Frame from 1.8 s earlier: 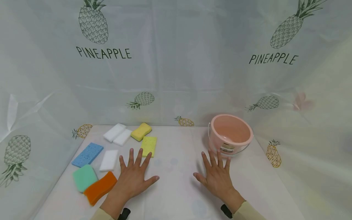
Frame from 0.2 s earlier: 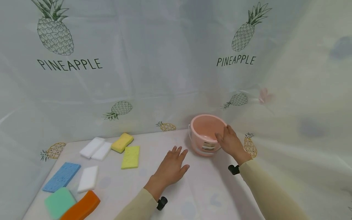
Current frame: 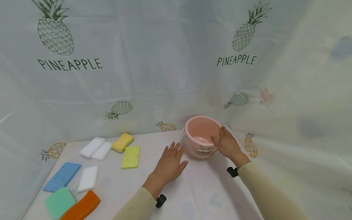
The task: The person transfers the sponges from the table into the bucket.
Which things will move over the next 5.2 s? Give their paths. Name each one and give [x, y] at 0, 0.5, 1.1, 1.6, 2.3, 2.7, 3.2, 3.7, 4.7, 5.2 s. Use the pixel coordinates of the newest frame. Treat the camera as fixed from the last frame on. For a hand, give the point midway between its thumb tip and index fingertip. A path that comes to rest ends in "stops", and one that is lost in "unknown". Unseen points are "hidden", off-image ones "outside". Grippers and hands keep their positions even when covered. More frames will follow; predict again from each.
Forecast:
pink plastic bucket: [202, 137] [184, 146] [171, 154] [172, 164] [171, 168] stops
left hand: [186, 156] [172, 147] [159, 148] [159, 158] [157, 162] [156, 162] [154, 162] [136, 165] [135, 163] [124, 166]
right hand: [219, 132] [200, 142] [186, 149] [186, 153] stops

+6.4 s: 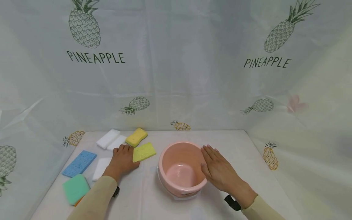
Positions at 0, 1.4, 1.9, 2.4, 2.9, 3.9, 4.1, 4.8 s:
flat lemon-yellow sponge: [144, 152] [153, 136] [170, 138] [183, 150] [188, 161] [187, 166] [182, 177] [182, 177]
left hand: [134, 158] [143, 141] [161, 143] [173, 155] [180, 164] [179, 167] [179, 166] [171, 158]

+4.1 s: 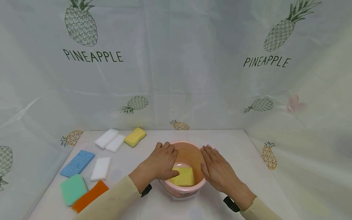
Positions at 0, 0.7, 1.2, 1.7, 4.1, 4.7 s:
left hand: [178, 166] [170, 158] [132, 152] [94, 156] [67, 177] [69, 170]

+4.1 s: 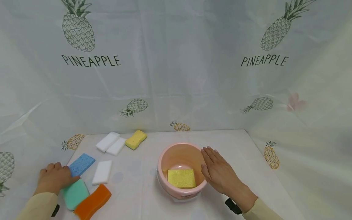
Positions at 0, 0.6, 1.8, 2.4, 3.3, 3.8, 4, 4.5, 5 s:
blue sponge: [80, 166] [83, 163] [86, 156] [98, 147] [139, 139] [165, 149] [174, 154] [184, 165] [187, 166]
left hand: [68, 181] [70, 174] [71, 165] [85, 156] [127, 144] [155, 154] [164, 160] [175, 169] [180, 171]

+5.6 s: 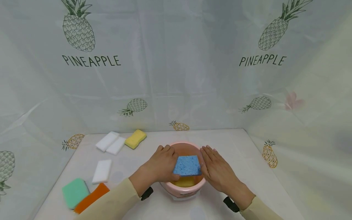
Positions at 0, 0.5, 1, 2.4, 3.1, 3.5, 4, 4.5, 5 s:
blue sponge: [186, 166] [187, 165] [183, 176] stops
orange sponge: [92, 198] [92, 198] [92, 198] [92, 198] [92, 198] [92, 198] [96, 202] [103, 196] [111, 191]
left hand: [180, 169] [181, 169] [181, 168] [136, 157] [93, 171] [97, 189] [100, 200] [108, 195] [118, 168]

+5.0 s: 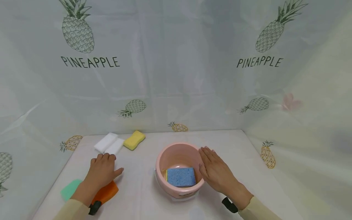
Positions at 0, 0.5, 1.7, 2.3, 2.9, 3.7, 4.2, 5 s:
thick yellow scouring sponge: [134, 140] [134, 140] [137, 139] [136, 137] [135, 133] [162, 140] [178, 157] [183, 162]
left hand: [116, 169] [125, 150] [129, 146] [127, 143] [126, 139] [151, 145] [168, 161] [176, 165]

